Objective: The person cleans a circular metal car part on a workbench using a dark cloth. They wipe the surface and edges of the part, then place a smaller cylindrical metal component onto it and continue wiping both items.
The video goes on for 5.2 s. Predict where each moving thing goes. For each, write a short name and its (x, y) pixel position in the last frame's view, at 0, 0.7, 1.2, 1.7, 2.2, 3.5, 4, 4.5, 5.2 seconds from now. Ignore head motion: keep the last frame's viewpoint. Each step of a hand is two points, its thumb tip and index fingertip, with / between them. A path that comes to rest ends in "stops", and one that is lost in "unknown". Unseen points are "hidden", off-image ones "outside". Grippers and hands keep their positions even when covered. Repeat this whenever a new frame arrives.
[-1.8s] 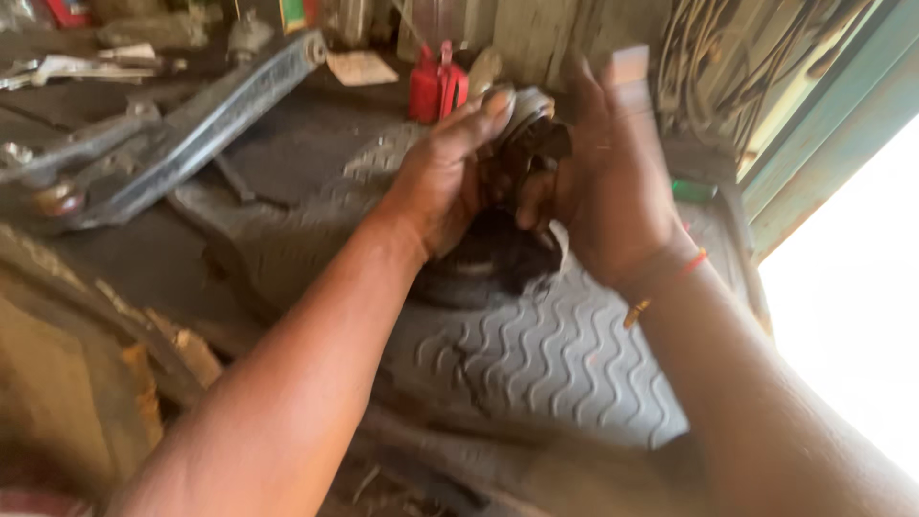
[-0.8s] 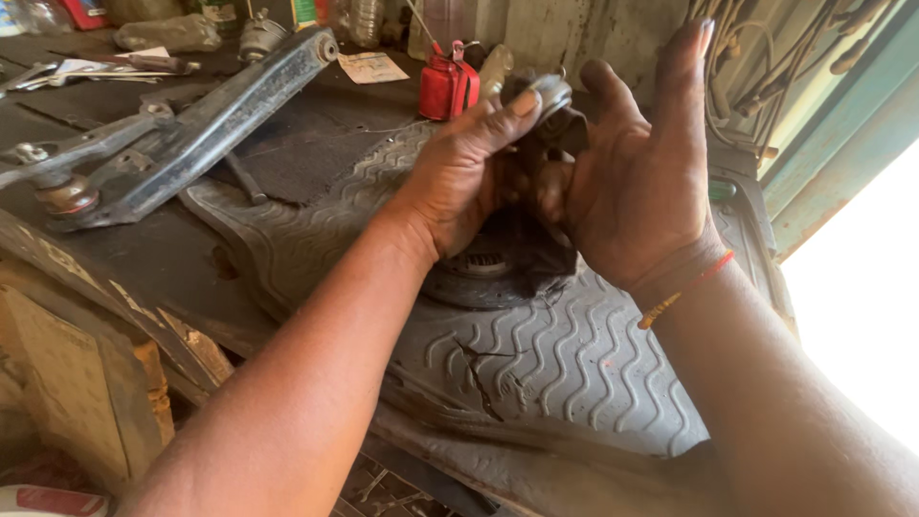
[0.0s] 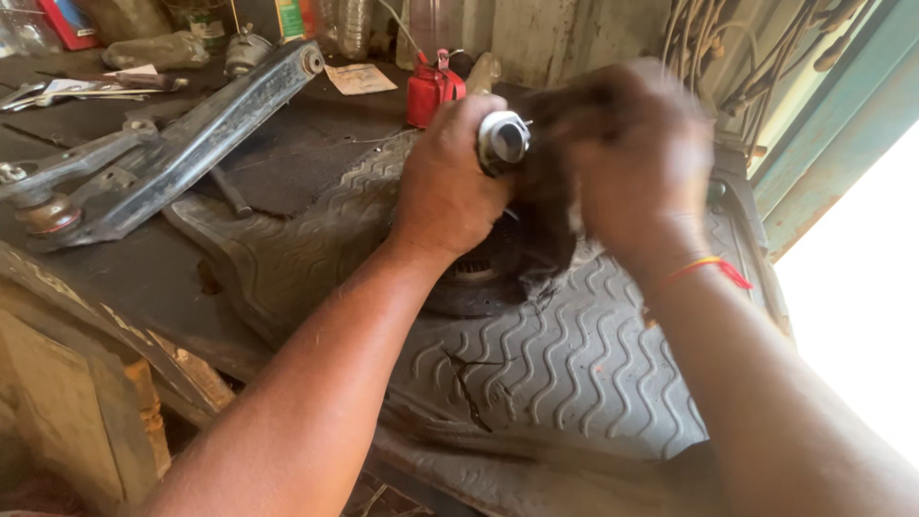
small cylindrical metal bearing: (503, 141) (517, 152) (504, 141) (493, 130) (481, 119) (510, 117) (484, 145) (490, 165) (506, 177)
dark cloth: (549, 194) (530, 246) (494, 161) (492, 158) (519, 227) (525, 239) (559, 218) (622, 205) (669, 214)
left hand: (514, 167)/(496, 104) (515, 186)/(535, 121) (478, 77)/(513, 108) (469, 84)/(496, 118) (467, 92)/(500, 101) (485, 113)/(501, 135) (478, 118)/(498, 137) (478, 130)/(498, 146) (527, 185)/(515, 138)
right hand: (568, 133)/(579, 97) (591, 81)/(537, 79) (458, 178)/(502, 62) (451, 205)/(519, 66) (513, 125)/(521, 65) (503, 149)/(527, 86) (584, 153)/(596, 104) (635, 128)/(648, 88) (513, 230)/(530, 145)

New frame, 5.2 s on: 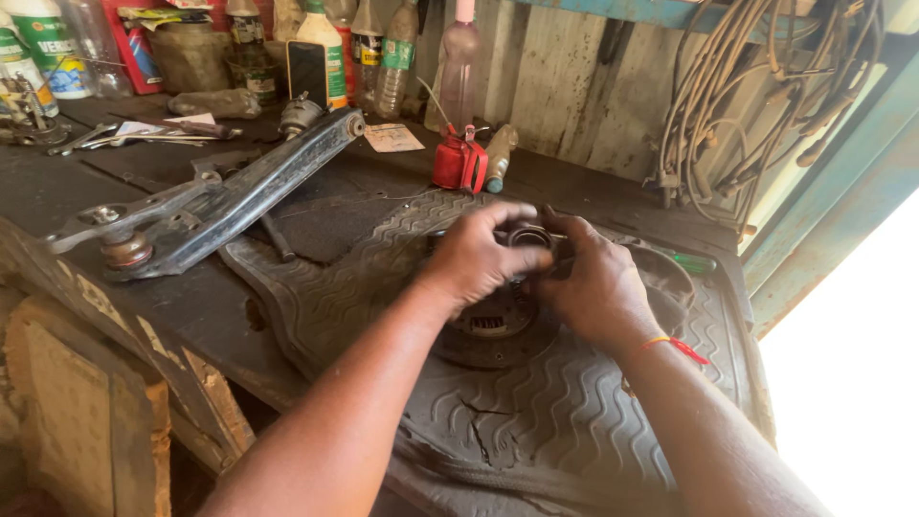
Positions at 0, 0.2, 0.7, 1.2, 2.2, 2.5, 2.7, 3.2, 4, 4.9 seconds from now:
small cylindrical metal bearing: (527, 244) (545, 234) (526, 236) (529, 238) (515, 234) stops
left hand: (545, 254)/(536, 212) (514, 202)/(520, 191) (517, 210)/(535, 225) (513, 199)/(522, 237) (505, 198)/(518, 233) (509, 201)/(520, 230) (517, 205)/(527, 229) (519, 209)/(524, 243) (520, 209)/(526, 236) (519, 210)/(526, 230)
right hand: (531, 289)/(548, 220) (528, 275)/(559, 219) (526, 270)/(549, 215) (534, 241)/(556, 238) (549, 275)/(552, 227) (538, 265)/(543, 232) (530, 256)/(542, 227) (525, 253)/(541, 236) (530, 246)/(536, 229) (536, 231)/(545, 231)

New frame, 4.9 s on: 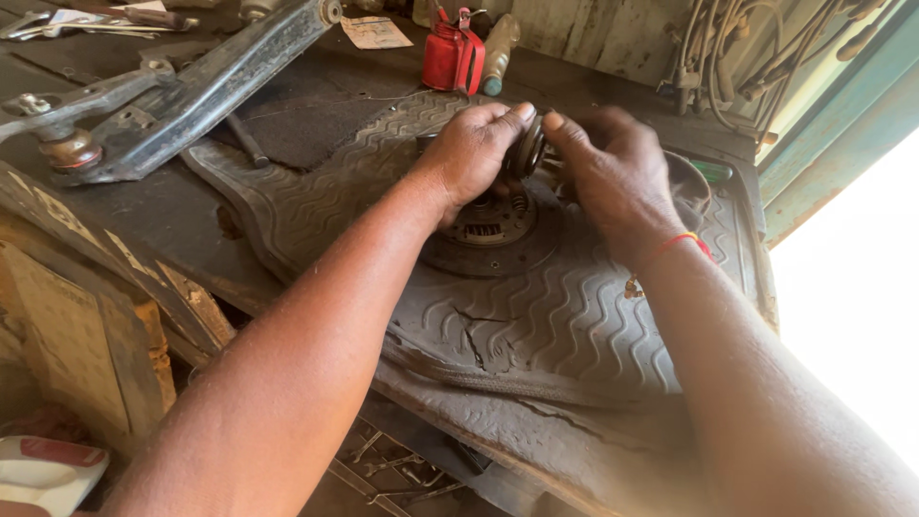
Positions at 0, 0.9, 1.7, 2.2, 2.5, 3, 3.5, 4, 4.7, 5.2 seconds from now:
small cylindrical metal bearing: (527, 144) (528, 145) (526, 133) (514, 123) (519, 121) (495, 106) (503, 105) (509, 104) (496, 93) (498, 102)
left hand: (528, 106)/(536, 135) (532, 109)/(534, 142) (516, 91)/(531, 116) (499, 82)/(518, 118) (508, 86)/(526, 116) (473, 68)/(500, 88) (480, 65)/(506, 85) (478, 66)/(508, 87) (464, 57)/(497, 85) (467, 60)/(499, 94)
right hand: (550, 128)/(559, 132) (587, 85)/(591, 74) (544, 105)/(588, 63) (510, 127)/(579, 39) (509, 142)/(568, 49) (473, 167)/(543, 42) (488, 160)/(558, 51) (491, 165)/(555, 54) (485, 170)/(547, 54) (460, 195)/(522, 46)

